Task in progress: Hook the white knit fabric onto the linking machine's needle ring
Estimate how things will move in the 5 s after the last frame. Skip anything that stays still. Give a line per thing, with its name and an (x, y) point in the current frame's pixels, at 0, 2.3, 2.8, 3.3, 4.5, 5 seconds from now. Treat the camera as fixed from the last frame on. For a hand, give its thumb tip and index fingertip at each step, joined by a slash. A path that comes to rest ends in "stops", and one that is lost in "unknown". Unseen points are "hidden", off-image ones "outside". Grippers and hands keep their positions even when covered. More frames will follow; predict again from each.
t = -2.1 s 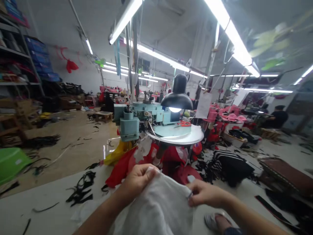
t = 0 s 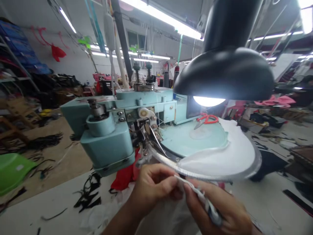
white knit fabric: (170, 214) (173, 210) (175, 210) (176, 210) (172, 204) (170, 207)
left hand: (178, 178)/(177, 181) (178, 176)/(177, 179) (176, 177)/(176, 177) (173, 173)/(168, 175) (174, 170)/(180, 173) (171, 175)/(180, 171)

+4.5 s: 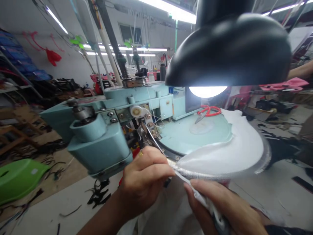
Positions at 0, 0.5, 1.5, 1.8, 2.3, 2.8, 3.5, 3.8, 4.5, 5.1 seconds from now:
white knit fabric: (172, 210) (170, 213) (169, 218) (170, 218) (171, 222) (169, 222) (173, 225) (178, 226) (183, 229) (192, 225)
left hand: (173, 172)/(179, 175) (170, 177)/(180, 172) (167, 175)/(180, 173) (167, 174)/(178, 175) (172, 178)/(179, 175) (172, 179)/(182, 174) (171, 183)/(182, 173) (173, 184)/(183, 173) (181, 189)/(189, 174) (184, 193)/(193, 176)
right hand: (196, 190)/(193, 188) (193, 187)/(192, 189) (193, 191)/(193, 192) (193, 192)/(193, 192) (195, 190)/(194, 191) (189, 194)/(189, 184) (194, 192)/(190, 190) (197, 192)/(195, 191) (204, 193)/(199, 193) (206, 191)/(199, 192)

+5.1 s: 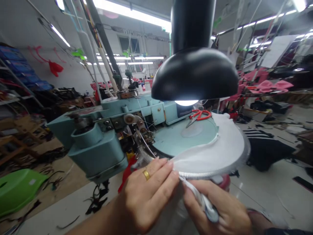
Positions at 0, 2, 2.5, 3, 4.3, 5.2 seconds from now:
white knit fabric: (175, 219) (177, 201) (201, 216) (200, 219) (188, 204) (191, 210)
left hand: (170, 191)/(179, 176) (172, 173)/(180, 180) (175, 176)/(179, 172) (246, 156)/(227, 157) (243, 145)/(229, 146) (247, 147)/(232, 144)

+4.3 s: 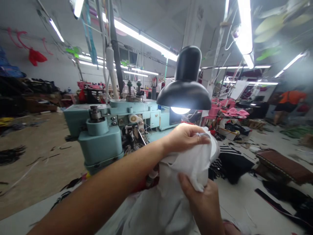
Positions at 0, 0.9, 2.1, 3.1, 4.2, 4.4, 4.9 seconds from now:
white knit fabric: (176, 189) (178, 191) (196, 205) (190, 197) (252, 231) (237, 234) (252, 225)
left hand: (214, 142)/(206, 144) (216, 142)/(208, 143) (221, 161)/(206, 155) (213, 149)/(200, 145) (232, 160)/(219, 157) (223, 149)/(213, 148) (238, 155)/(207, 150)
right hand: (177, 175)/(178, 179) (176, 176)/(175, 180) (227, 172)/(226, 170) (198, 169)/(202, 182) (241, 175)/(234, 175) (223, 189)/(225, 199) (246, 179)/(239, 179)

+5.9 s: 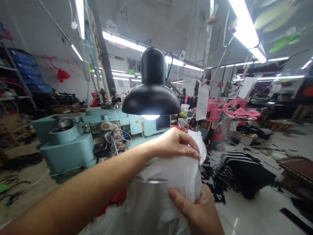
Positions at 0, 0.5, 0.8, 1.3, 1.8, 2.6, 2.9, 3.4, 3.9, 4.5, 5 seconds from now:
white knit fabric: (159, 196) (167, 206) (170, 212) (173, 204) (173, 206) (177, 204) (177, 201) (178, 206) (194, 211) (193, 210) (195, 205)
left hand: (201, 158)/(197, 155) (194, 165)/(187, 160) (198, 157)/(195, 156) (202, 159)/(195, 154) (200, 158)/(195, 155) (199, 157)/(195, 153) (198, 156)/(196, 152) (199, 155)/(195, 151) (205, 156)/(198, 141) (214, 152)/(206, 153) (222, 158)/(207, 154)
right hand: (169, 191)/(170, 192) (207, 173)/(206, 170) (197, 190)/(188, 183) (183, 192)/(189, 208) (191, 184)/(189, 192) (192, 177)/(192, 187) (194, 176)/(193, 184) (192, 170)/(199, 181) (224, 163)/(223, 163) (207, 173)/(198, 171) (197, 173)/(201, 183)

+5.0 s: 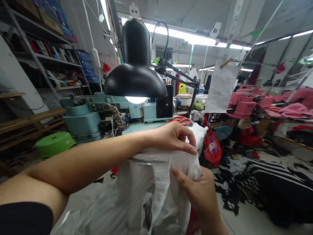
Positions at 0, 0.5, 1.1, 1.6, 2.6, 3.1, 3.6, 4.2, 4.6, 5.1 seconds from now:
white knit fabric: (154, 193) (166, 192) (164, 184) (165, 185) (171, 178) (171, 170) (172, 169) (182, 168) (180, 164) (180, 163)
left hand: (201, 158)/(192, 151) (208, 153)/(203, 152) (208, 152)/(199, 152) (209, 151)/(197, 148) (214, 143)/(207, 144) (215, 146)/(201, 143) (209, 135)/(206, 137) (217, 137)/(209, 135) (218, 141)/(206, 137) (214, 135)/(203, 136)
right hand: (172, 166)/(176, 177) (212, 150)/(213, 148) (192, 164)/(188, 157) (177, 167)/(179, 175) (205, 158)/(194, 152) (186, 163)/(186, 166) (204, 148)/(201, 158) (203, 155)/(194, 149) (194, 154)/(194, 160) (195, 150)/(197, 158)

